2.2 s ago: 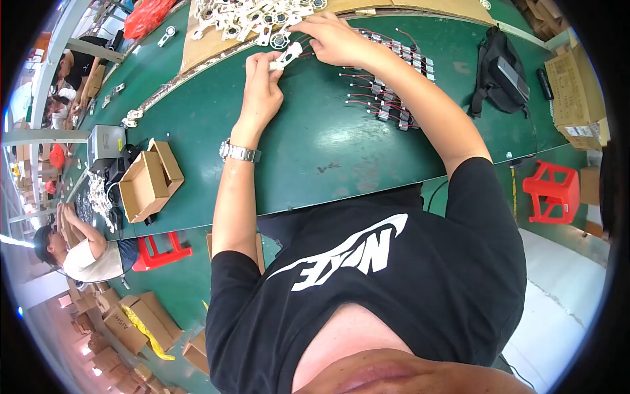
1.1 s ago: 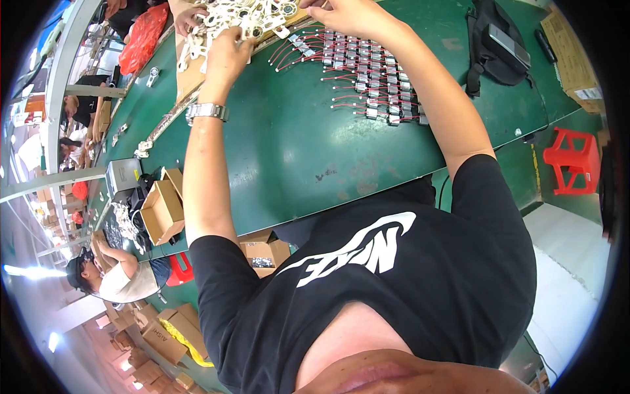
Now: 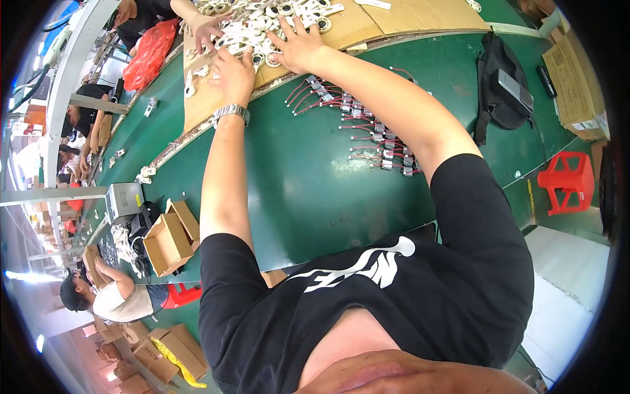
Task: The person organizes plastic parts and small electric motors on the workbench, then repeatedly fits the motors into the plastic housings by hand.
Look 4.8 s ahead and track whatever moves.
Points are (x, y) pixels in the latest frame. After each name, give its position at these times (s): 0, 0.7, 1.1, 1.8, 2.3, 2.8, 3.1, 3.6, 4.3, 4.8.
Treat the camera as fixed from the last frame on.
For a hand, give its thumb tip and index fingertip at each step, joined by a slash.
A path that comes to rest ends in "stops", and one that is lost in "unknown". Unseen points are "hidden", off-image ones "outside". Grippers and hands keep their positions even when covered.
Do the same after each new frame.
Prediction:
heap of white housings with motors: (264, 25) (253, 22) (240, 33) (247, 14) stops
left hand: (251, 49)/(224, 47) (241, 35)/(205, 41) (272, 81)/(235, 70) (251, 55)/(222, 59) (248, 80)/(231, 80) (320, 28)/(305, 19) outside outside outside outside
right hand: (272, 56)/(268, 31) (273, 21)/(274, 4) (275, 25)/(284, 6) (319, 69)/(318, 57) (319, 116)/(307, 94) (350, 61)/(341, 47) outside outside outside outside

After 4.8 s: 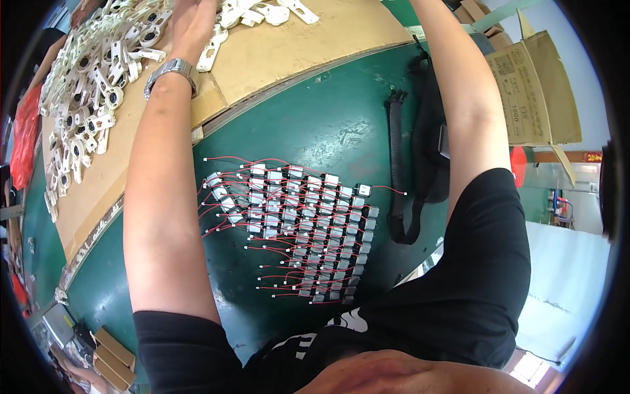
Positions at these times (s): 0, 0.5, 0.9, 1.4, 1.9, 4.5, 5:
bunch of empty white plastic housings: (254, 13) (254, 13) (254, 13) (254, 13) (254, 13) (254, 13) outside
left hand: outside outside outside outside/(184, 2) outside (331, 65)/(321, 41) (321, 63)/(308, 42)

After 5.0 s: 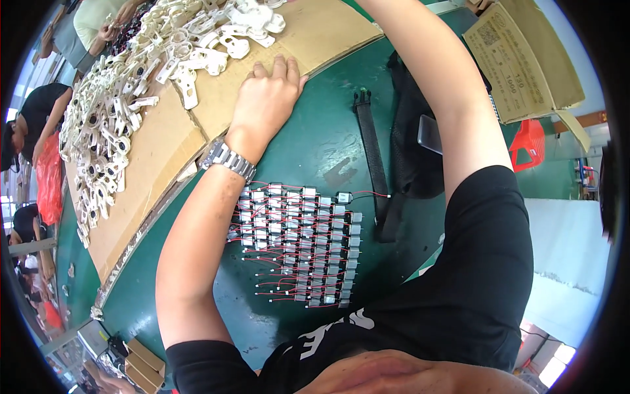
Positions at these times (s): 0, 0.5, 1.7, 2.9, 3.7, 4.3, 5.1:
bunch of empty white plastic housings: (224, 37) (236, 72) (236, 72) (175, 142) (165, 295) (165, 295) (172, 307)
left hand: (302, 80)/(286, 63) (314, 79)/(298, 66) (201, 74)/(196, 63) (141, 85)/(155, 73) (128, 268)/(127, 257) (121, 314)/(121, 299) (130, 298)/(127, 287)
right hand: outside outside outside (164, 97)/(171, 76) (126, 131)/(130, 100) (170, 82)/(176, 68) (148, 274)/(138, 258)

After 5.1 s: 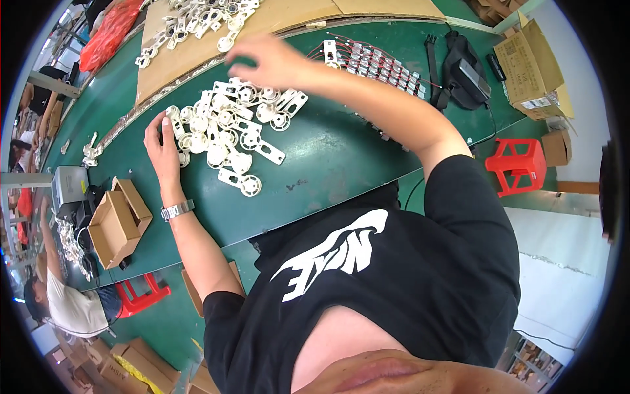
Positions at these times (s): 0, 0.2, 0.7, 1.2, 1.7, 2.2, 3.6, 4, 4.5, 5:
large brown cardboard sheet: (295, 15) (295, 15) (295, 15) (295, 15) (295, 15) (295, 15) outside outside outside outside
white plastic housing with round head: (331, 54) (331, 54) (316, 60) (282, 88) (269, 89) (276, 81) hidden hidden hidden hidden
white plastic housing with round head: (228, 39) (228, 39) (233, 48) (238, 56) (201, 78) (194, 72) hidden hidden (199, 80) (199, 80)
left hand: (166, 119)/(165, 113) (165, 117)/(157, 112) (245, 25)/(232, 12) (220, 72)/(223, 63) (208, 95)/(193, 95) (203, 82)/(189, 82) outside (379, 1)/outside (374, 19)/(365, 1) (376, 23)/(367, 6)
right hand: (234, 74)/(230, 60) (312, 24)/(310, 20) (331, 85)/(319, 70) (293, 107)/(284, 89) (280, 110)/(274, 92) (278, 101)/(277, 85) (388, 34)/(383, 30) outside (453, 11)/outside outside

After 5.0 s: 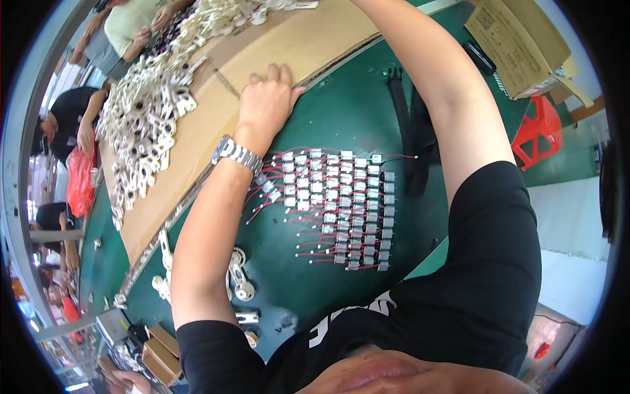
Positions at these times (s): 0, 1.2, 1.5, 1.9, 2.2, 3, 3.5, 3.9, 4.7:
bunch of empty white plastic housings: (236, 281) (185, 280) (182, 285) (174, 293) stops
large brown cardboard sheet: (251, 54) (170, 227) stops
white plastic housing with round head: hidden (197, 224) (195, 245) (200, 238) (179, 244) (174, 249) (183, 244) (186, 246) (187, 263)
small silver motor with red wires: hidden hidden hidden hidden hidden (265, 128) (203, 202) (201, 250) (204, 256)
left hand: (301, 89)/(280, 70) (213, 303)/(179, 294) (211, 305)/(193, 295) (210, 251)/(202, 239) (183, 253)/(185, 239) (177, 259)/(182, 246) (179, 259)/(180, 244) (184, 259)/(186, 247) (185, 269)/(179, 249)
right hand: outside (208, 233)/(191, 222) (196, 257)/(187, 235) (197, 237)/(204, 227) (218, 203)/(212, 200) (251, 141)/(256, 130) (188, 216)/(191, 201) (193, 258)/(193, 250) (192, 265)/(196, 254)

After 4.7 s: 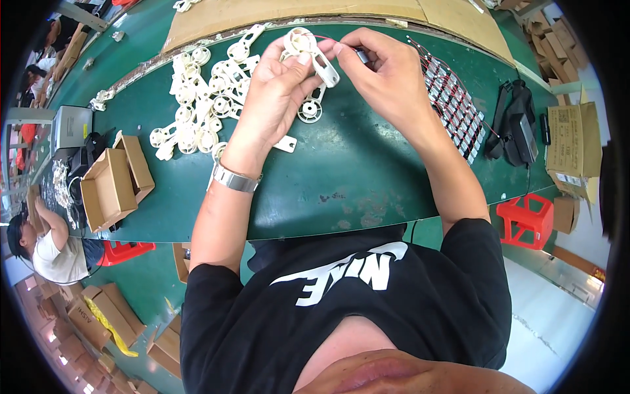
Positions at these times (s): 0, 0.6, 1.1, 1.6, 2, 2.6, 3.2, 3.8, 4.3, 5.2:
white plastic housing with round head: (310, 53) (317, 60) (317, 60) (319, 58) (320, 59) (318, 58) (327, 69) (317, 49) (324, 53) hidden
white plastic housing with round head: (245, 43) (245, 43) (245, 43) (245, 43) (245, 43) (245, 43) (245, 43) (245, 43) (245, 43) (310, 48)
small silver motor with red wires: (360, 56) (372, 55) (363, 71) (350, 64) (343, 62) (334, 61) (342, 67) (338, 49) (346, 53) hidden
left hand: (310, 54)/(310, 37) (309, 59)/(318, 41) (304, 57)/(310, 44) (305, 58)/(308, 47) (310, 60)/(311, 49) (311, 59)/(311, 49) (318, 62)/(321, 53) (306, 49)/(297, 43) (308, 51)/(296, 40) (298, 61)/(293, 40)
right hand: (341, 51)/(343, 51) (355, 47)/(355, 46) (349, 70)/(350, 67) (345, 71)/(336, 52) (341, 72)/(332, 60) (340, 63)/(335, 51) (336, 72)/(324, 60) (338, 48)/(323, 48) (335, 48)/(328, 44) (410, 84)/(412, 75)

